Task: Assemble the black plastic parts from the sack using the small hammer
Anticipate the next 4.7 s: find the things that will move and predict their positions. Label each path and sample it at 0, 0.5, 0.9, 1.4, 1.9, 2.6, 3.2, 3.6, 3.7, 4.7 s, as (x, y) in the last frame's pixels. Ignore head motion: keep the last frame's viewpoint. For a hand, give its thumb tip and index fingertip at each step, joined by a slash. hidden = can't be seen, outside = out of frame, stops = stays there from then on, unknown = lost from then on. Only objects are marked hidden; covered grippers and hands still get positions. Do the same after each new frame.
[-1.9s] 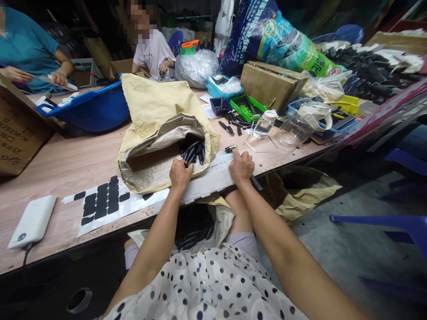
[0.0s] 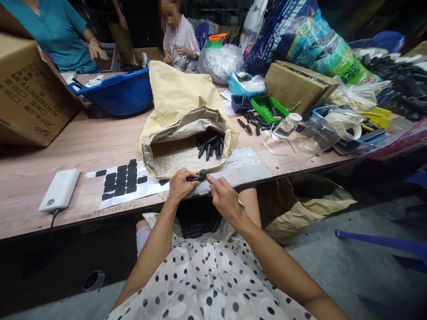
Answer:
small hammer: (208, 180) (255, 147) (253, 147) (252, 147) (252, 147) (255, 147) (206, 184) (210, 183) (215, 180) (251, 149)
black plastic part: (194, 179) (198, 179) (211, 208) hidden hidden hidden hidden hidden hidden hidden
black plastic part: hidden hidden hidden hidden (196, 159) (196, 180) (193, 179) (196, 179) (197, 179) (203, 198)
left hand: (196, 181)/(197, 178) (197, 181)/(197, 178) (208, 207)/(208, 204) (201, 158)/(203, 162) (196, 164)/(196, 163) (198, 181)/(198, 178) (199, 180)/(200, 180) (199, 180)/(201, 177) (199, 180)/(200, 178) (208, 198)/(207, 193)
right hand: (213, 184)/(204, 175) (257, 154)/(252, 147) (253, 154)/(250, 148) (251, 154)/(250, 148) (251, 154)/(249, 148) (256, 154)/(253, 146) (211, 188)/(202, 178) (215, 186)/(206, 177) (219, 183)/(212, 174) (250, 157)/(248, 150)

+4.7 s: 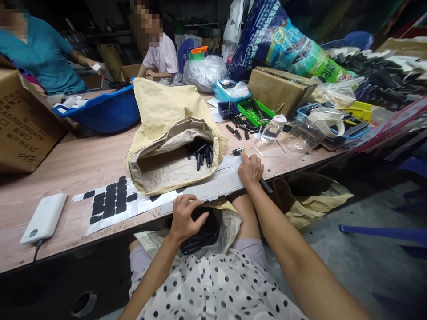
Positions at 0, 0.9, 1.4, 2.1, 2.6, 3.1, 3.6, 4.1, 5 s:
small hammer: (243, 154) (243, 154) (235, 167) (204, 192) (244, 156) (241, 155) (240, 154) (240, 153) (202, 193)
left hand: (204, 210)/(202, 204) (193, 193)/(193, 190) (193, 193)/(195, 189) (193, 192)/(196, 189) (195, 192)/(195, 188) (207, 226)/(209, 219) (201, 149)/(200, 147) (197, 190)/(196, 188) (195, 193)/(194, 192)
right hand: (243, 162)/(241, 155) (243, 162)/(241, 155) (231, 172)/(228, 162) (208, 195)/(199, 188) (245, 162)/(240, 155) (243, 160)/(239, 156) (241, 161)/(238, 155) (242, 160)/(239, 155) (206, 198)/(196, 189)

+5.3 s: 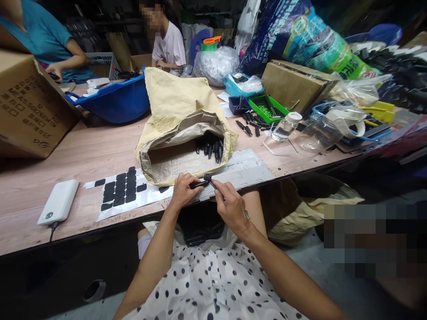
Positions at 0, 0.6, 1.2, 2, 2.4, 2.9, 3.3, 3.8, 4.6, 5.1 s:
small hammer: (213, 185) (255, 150) (252, 149) (251, 148) (251, 149) (252, 149) (226, 178) (214, 185) (251, 148) (250, 148)
black plastic part: (198, 184) (199, 185) (212, 221) hidden hidden hidden hidden hidden hidden hidden
black plastic part: hidden hidden hidden hidden (192, 149) (198, 185) (198, 184) (198, 185) (208, 208) hidden
left hand: (200, 187)/(201, 185) (201, 187)/(201, 185) (214, 221)/(215, 218) (193, 145)/(194, 146) (194, 152)/(194, 151) (200, 186)/(200, 183) (200, 187)/(201, 184) (201, 186)/(203, 184) (209, 208)/(211, 204) (207, 166)/(209, 166)
right hand: (217, 191)/(208, 182) (257, 157)/(253, 150) (253, 156)/(250, 149) (251, 157)/(249, 149) (251, 157)/(249, 149) (254, 156)/(250, 150) (229, 183)/(224, 173) (217, 191)/(208, 182) (253, 156)/(249, 149) (250, 157)/(248, 149)

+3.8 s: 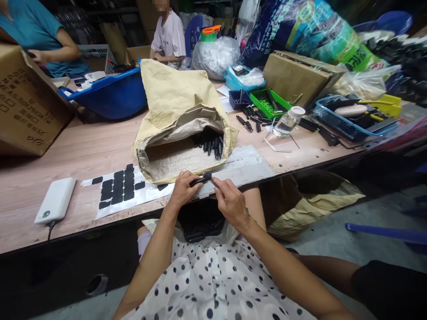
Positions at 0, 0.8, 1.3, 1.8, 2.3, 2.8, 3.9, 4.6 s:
small hammer: (213, 182) (252, 144) (251, 144) (250, 145) (250, 144) (225, 170) (254, 148) (253, 145)
black plastic part: (197, 181) (208, 205) hidden hidden hidden hidden hidden hidden
left hand: (200, 183)/(203, 180) (209, 205)/(210, 201) (206, 163)/(209, 162) (191, 143)/(190, 145) (197, 182)/(196, 180) (197, 182)/(198, 179) (199, 182)/(199, 178) (208, 221)/(211, 217)
right hand: (217, 188)/(208, 179) (253, 152)/(250, 145) (250, 153)/(249, 145) (249, 153)/(247, 146) (250, 151)/(247, 145) (228, 172)/(223, 161) (255, 154)/(251, 145) (253, 153)/(251, 146)

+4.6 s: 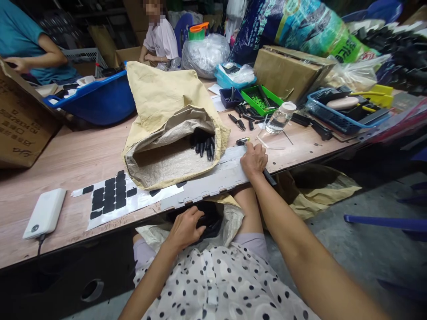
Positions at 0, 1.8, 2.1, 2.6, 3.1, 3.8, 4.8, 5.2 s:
small hammer: (248, 143) (245, 148) (244, 146) (245, 147) (244, 145) (244, 145) (253, 147) (216, 187)
black plastic part: hidden hidden hidden hidden hidden (165, 153) (191, 187) (194, 186)
bunch of black plastic parts: hidden (203, 146) (196, 151) (197, 153) stops
left hand: (205, 223)/(208, 218) (205, 138)/(206, 138) (192, 137)/(193, 139) unknown
right hand: (248, 151)/(246, 144) (245, 156)/(244, 148) (245, 155)/(243, 148) (245, 155)/(244, 148) (245, 153)/(243, 147) (244, 152)/(243, 146) (251, 154)/(248, 144) (217, 192)/(211, 183)

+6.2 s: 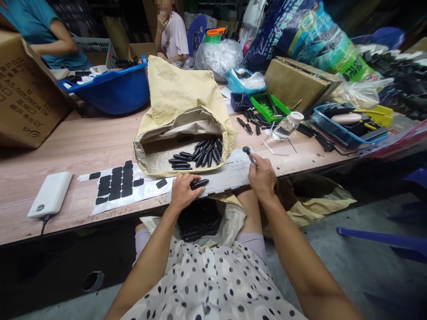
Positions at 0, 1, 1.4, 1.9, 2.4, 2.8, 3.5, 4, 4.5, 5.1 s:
small hammer: (252, 158) (252, 150) (251, 150) (252, 149) (221, 180) (210, 185) (253, 158) (252, 156) stops
black plastic part: hidden hidden hidden (196, 182) (197, 182) (196, 182) (200, 182) (210, 217) hidden hidden
left hand: (201, 186)/(200, 182) (195, 153)/(197, 154) (184, 143)/(183, 141) (198, 184)/(200, 181) (199, 185)/(201, 180) (200, 184)/(203, 181) (202, 184)/(202, 180) (211, 217)/(212, 215) (182, 168)/(183, 170) (180, 168)/(179, 167)
right hand: (252, 165)/(248, 155) (252, 158)/(250, 151) (250, 159)/(250, 151) (252, 158)/(249, 150) (223, 184)/(217, 175) (215, 189)/(206, 181) (255, 164)/(250, 157) (253, 163)/(251, 156) stops

